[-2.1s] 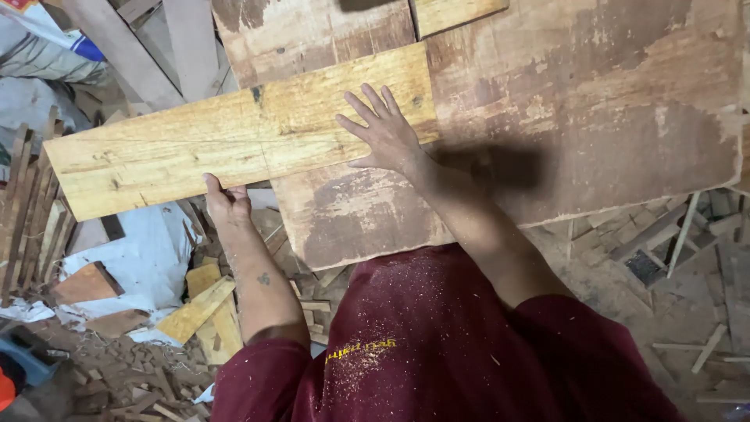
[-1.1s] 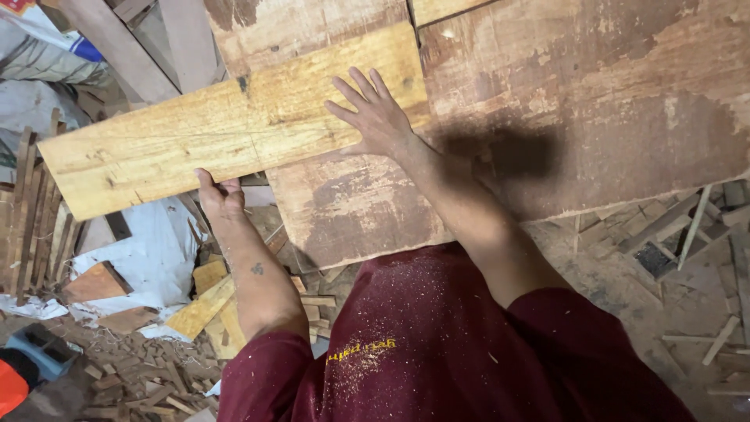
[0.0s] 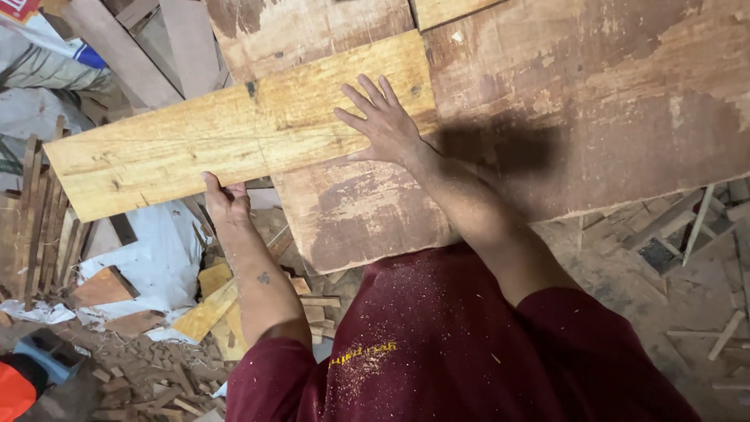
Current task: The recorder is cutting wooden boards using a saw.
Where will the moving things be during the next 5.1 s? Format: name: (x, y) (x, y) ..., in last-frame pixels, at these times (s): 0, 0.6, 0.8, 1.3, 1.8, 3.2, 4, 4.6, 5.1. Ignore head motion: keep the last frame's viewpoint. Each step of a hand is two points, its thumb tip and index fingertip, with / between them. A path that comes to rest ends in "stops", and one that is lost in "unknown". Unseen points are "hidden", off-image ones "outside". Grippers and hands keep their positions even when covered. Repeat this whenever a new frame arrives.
long pale yellow wooden board: (248, 128) (247, 120) (251, 124) (252, 121) (248, 108) (247, 93) (238, 72) (268, 172) (418, 271)
left hand: (201, 172)/(212, 161) (200, 165)/(210, 154) (202, 167)/(212, 156) (199, 166)/(211, 154) (196, 157)/(206, 145) (193, 146)/(201, 135) (184, 123)/(191, 114) (235, 217)/(237, 200) (427, 317)/(439, 300)
right hand: (351, 162)/(336, 109) (349, 155)/(333, 98) (349, 157)/(337, 102) (349, 151)/(334, 96) (347, 133)/(330, 76) (344, 118)/(330, 60) (339, 94)/(322, 32) (373, 162)/(349, 113) (467, 331)/(457, 315)

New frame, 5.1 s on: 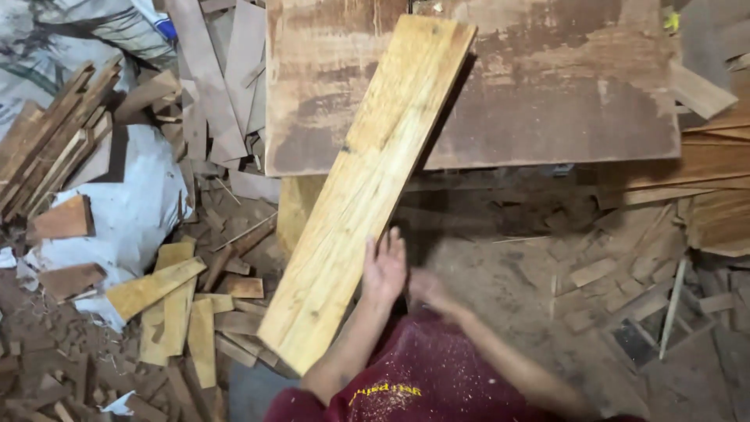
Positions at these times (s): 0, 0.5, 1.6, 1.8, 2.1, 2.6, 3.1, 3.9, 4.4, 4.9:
long pale yellow wooden board: (369, 188) (417, 200) (389, 229) (389, 216) (388, 191) (388, 174) (385, 162) (390, 159) (390, 150) (407, 150)
left hand: (367, 239)/(383, 230) (394, 270)/(394, 250) (362, 177)/(338, 150) (374, 139)/(352, 110) (375, 119)/(353, 92) (374, 105)/(353, 79) (373, 94)/(353, 68) (375, 90)/(353, 64) (373, 84)/(352, 59) (382, 95)/(360, 68)
right hand: (406, 285)/(400, 274) (434, 318)/(430, 306) (427, 365)/(440, 336) (429, 358)/(442, 330) (424, 333)/(437, 308) (425, 317)/(436, 292) (422, 301)/(435, 281) (431, 298)/(442, 276) (431, 293)/(443, 274) (469, 287)/(474, 264)

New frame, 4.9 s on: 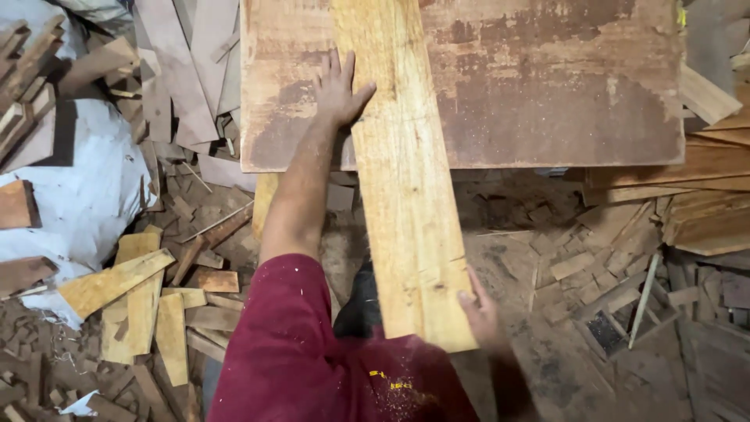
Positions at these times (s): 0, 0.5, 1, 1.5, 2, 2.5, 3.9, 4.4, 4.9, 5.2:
long pale yellow wooden board: (400, 147) (412, 149) (414, 140) (415, 115) (419, 100) (414, 66) outside outside outside outside
left hand: (373, 84)/(349, 51) (385, 93)/(355, 62) (386, 85)/(356, 55) (384, 59)/(356, 31) (386, 49)/(356, 21) (382, 13)/outside unknown
right hand: (462, 295)/(466, 270) (487, 285)/(487, 260) (490, 276)/(492, 252) (491, 248)/(491, 228) (492, 236)/(492, 215) (489, 199)/(492, 177) (450, 185)/(449, 139) (451, 154)/(450, 106) (443, 142)/(452, 97) (451, 174)/(456, 130)

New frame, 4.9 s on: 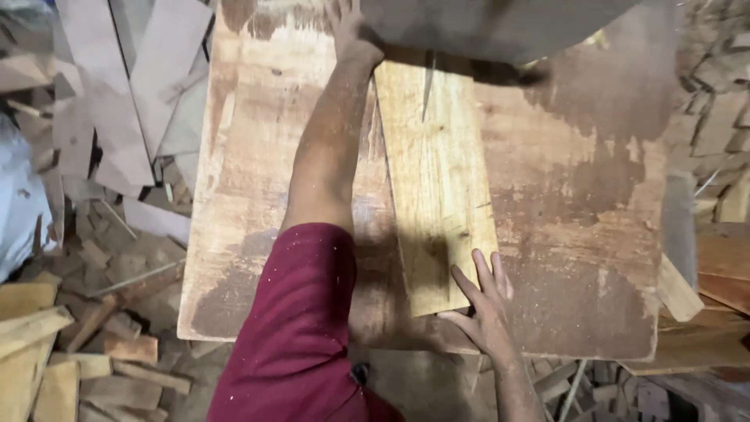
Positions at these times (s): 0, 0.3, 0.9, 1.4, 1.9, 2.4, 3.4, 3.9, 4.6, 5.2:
long pale yellow wooden board: (427, 100) (426, 133) (420, 375) outside (387, 381) (383, 351) (373, 324) (376, 322) (376, 333) (378, 312)
left hand: (387, 33)/(384, 14) (381, 70)/(369, 41) (384, 396)/(365, 358) outside outside (366, 287)/(333, 248) (367, 242)/(343, 200) (366, 237)/(342, 197) (366, 254)/(341, 214) (368, 231)/(344, 192)
right hand: (439, 315)/(456, 269) (443, 352)/(456, 309) outside outside outside outside outside outside outside outside

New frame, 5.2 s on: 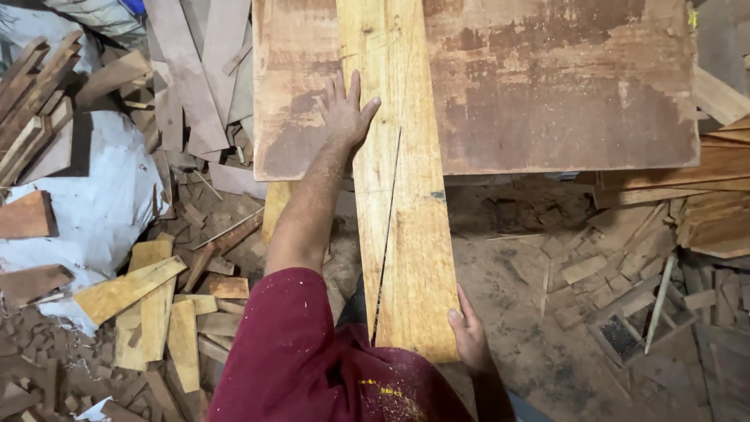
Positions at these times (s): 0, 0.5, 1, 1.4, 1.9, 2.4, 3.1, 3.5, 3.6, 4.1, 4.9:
long pale yellow wooden board: (396, 166) (402, 173) (401, 166) (402, 157) (422, 166) (428, 158) (431, 152) (431, 145) (431, 142) (432, 124) (435, 166)
left hand: (379, 101)/(354, 73) (381, 109)/(355, 78) (382, 100)/(356, 72) (383, 95)/(357, 66) (393, 104)/(365, 75) (397, 98)/(369, 71) (400, 89)/(370, 63) (400, 90)/(371, 63) (399, 82)/(371, 57) (398, 61)/(370, 37) (402, 106)/(373, 80)
right hand: (452, 311)/(456, 287) (457, 317)/(461, 293) (461, 308)/(462, 284) (464, 301)/(465, 277) (498, 300)/(496, 277) (507, 290)/(505, 269) (515, 280)/(513, 259) (516, 279)/(514, 260) (516, 272)/(514, 253) (516, 250)/(516, 231) (521, 297)/(518, 277)

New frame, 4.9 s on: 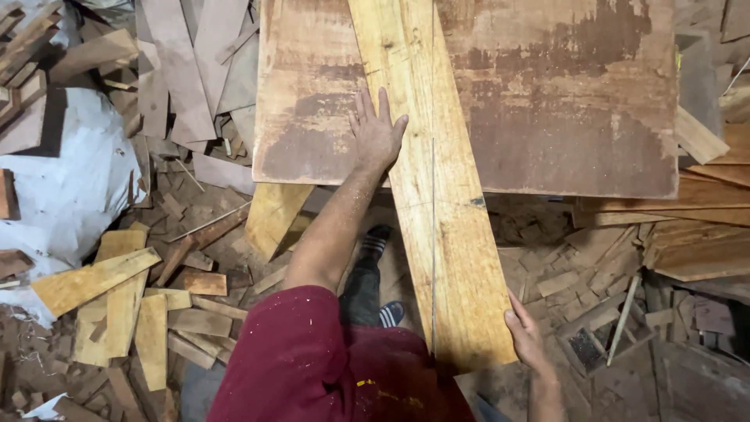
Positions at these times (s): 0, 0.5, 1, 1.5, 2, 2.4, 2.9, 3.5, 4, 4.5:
long pale yellow wooden board: (434, 178) (436, 151) (436, 127) (434, 106) (432, 75) (431, 60) (433, 48) (433, 28) stops
left hand: (406, 117)/(379, 88) (407, 87)/(380, 59) (405, 59)/(379, 31) (404, 39)/(379, 12) (404, 10)/outside outside unknown
right hand: (507, 311)/(505, 291) (510, 282)/(509, 263) (509, 257)/(508, 240) (506, 238)/(507, 220) (503, 205)/(507, 190) (492, 206)/(508, 185) (463, 235)/(467, 195) (458, 212)/(468, 171) (424, 198)/(417, 163) (424, 218)/(426, 190)

